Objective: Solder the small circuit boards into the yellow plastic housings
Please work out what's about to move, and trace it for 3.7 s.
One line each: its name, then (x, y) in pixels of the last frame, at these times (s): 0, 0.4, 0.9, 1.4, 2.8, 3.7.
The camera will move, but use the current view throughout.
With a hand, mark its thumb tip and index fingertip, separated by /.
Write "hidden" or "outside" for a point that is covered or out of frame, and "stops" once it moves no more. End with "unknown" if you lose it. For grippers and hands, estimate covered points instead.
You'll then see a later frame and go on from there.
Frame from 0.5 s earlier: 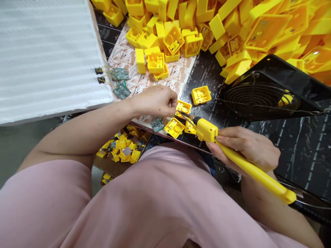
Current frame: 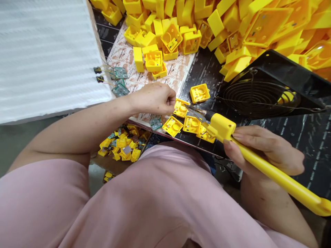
yellow soldering gun: (243, 148) (240, 149) (241, 150) (243, 147) (253, 151) (222, 153)
left hand: (169, 109)/(168, 110) (166, 106)/(168, 107) (165, 102)/(166, 101) (164, 96)/(162, 96) (168, 110)/(174, 110) (174, 100)/(175, 104)
right hand: (218, 139)/(228, 139) (220, 138)/(243, 125) (221, 140)/(240, 127) (222, 153)/(237, 116) (234, 134)/(255, 118) (201, 139)/(212, 143)

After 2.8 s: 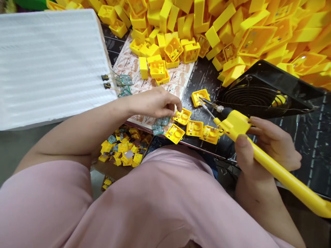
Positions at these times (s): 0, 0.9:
yellow soldering gun: (253, 148) (225, 152)
left hand: (171, 113)/(176, 113) (176, 104)/(177, 108)
right hand: (235, 134)/(253, 118) (205, 139)/(215, 142)

